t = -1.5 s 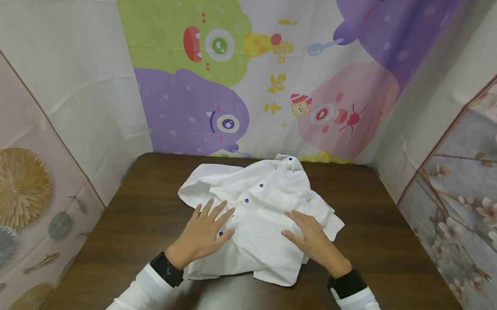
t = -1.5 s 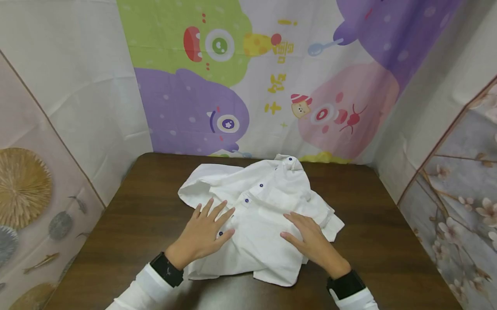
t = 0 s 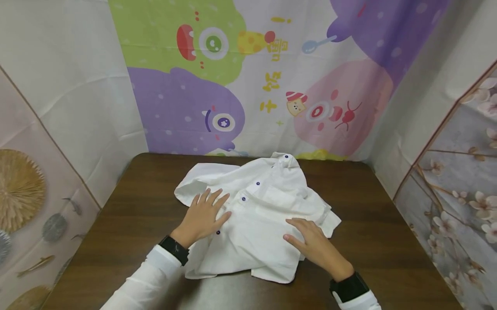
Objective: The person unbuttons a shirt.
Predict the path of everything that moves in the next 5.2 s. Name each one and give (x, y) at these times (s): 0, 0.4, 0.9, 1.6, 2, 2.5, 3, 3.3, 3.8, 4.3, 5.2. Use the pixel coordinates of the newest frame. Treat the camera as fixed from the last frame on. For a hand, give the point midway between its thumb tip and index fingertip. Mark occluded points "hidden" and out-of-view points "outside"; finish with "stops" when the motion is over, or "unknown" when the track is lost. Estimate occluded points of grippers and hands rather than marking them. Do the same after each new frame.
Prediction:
white button-up shirt: (257, 218) (257, 218) (257, 218) (257, 217) (257, 220) (253, 224) (251, 225) (252, 225) (251, 224) (251, 224) (249, 229)
left hand: (228, 202) (232, 193) (240, 190) (243, 189) (242, 205) (240, 245) (241, 249) (239, 251) (237, 251) (236, 243) (230, 193)
right hand: (281, 225) (280, 229) (278, 232) (281, 235) (284, 234) (284, 217) (273, 177) (266, 176) (264, 178) (266, 180) (278, 188)

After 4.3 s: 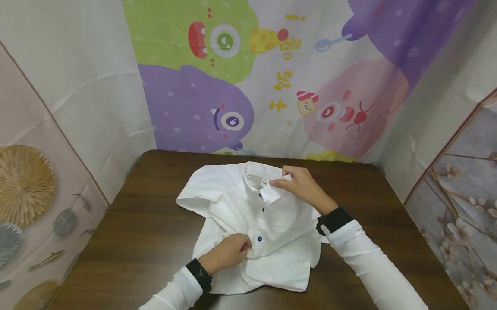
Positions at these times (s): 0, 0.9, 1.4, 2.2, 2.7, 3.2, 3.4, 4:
left hand: (244, 244) (239, 193) (237, 184) (235, 162) (238, 164) (219, 199) (226, 195) unknown
right hand: (276, 181) (289, 190) (291, 182) (329, 206) (298, 191) (305, 174) (304, 174) unknown

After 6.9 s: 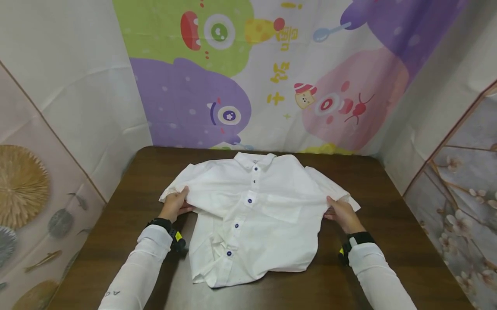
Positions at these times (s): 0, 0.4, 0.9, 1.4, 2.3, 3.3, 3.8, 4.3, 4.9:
white button-up shirt: (256, 215) (255, 215) (255, 218) (254, 220) (254, 216) (257, 226) (257, 226) (255, 230) (255, 231)
left hand: (188, 191) (206, 207) (188, 211) (195, 228) (207, 226) (179, 249) (181, 265) (174, 263) (197, 196)
right hand: (320, 198) (306, 227) (320, 216) (317, 237) (301, 207) (331, 231) (329, 269) unknown

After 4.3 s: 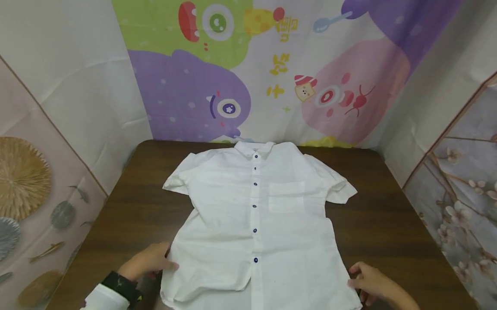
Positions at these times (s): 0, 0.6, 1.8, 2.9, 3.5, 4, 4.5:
left hand: (175, 255) (197, 189) (228, 202) (227, 265) (224, 268) (225, 268) (245, 252)

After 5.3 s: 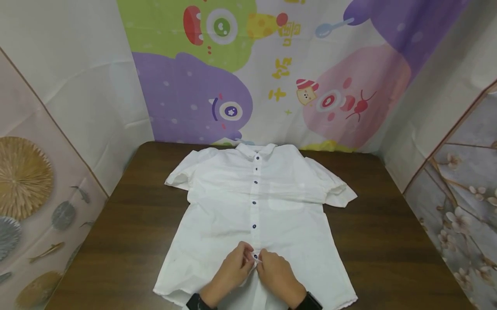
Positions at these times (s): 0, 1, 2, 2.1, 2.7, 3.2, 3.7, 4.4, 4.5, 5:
left hand: (251, 250) (265, 212) (267, 214) (267, 214) (261, 221) (253, 245) (250, 259) (251, 264) (251, 264) (249, 236)
right hand: (257, 258) (266, 212) (269, 208) (270, 207) (275, 213) (279, 242) (275, 250) (254, 245) (256, 244) (259, 230)

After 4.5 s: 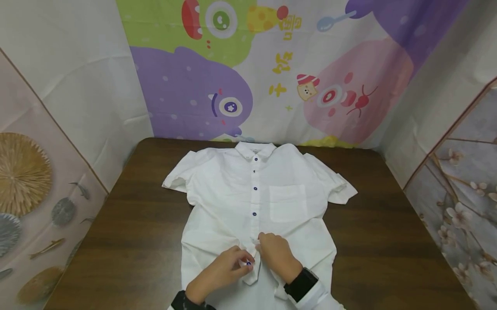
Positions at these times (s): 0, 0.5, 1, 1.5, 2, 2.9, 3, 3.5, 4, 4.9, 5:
left hand: (251, 260) (249, 233) (263, 213) (267, 210) (267, 211) (265, 212) (265, 212) (263, 214) (250, 230) (246, 241) (247, 241)
right hand: (256, 241) (259, 226) (267, 211) (270, 208) (270, 207) (268, 208) (268, 207) (272, 208) (283, 222) (258, 219) (257, 220)

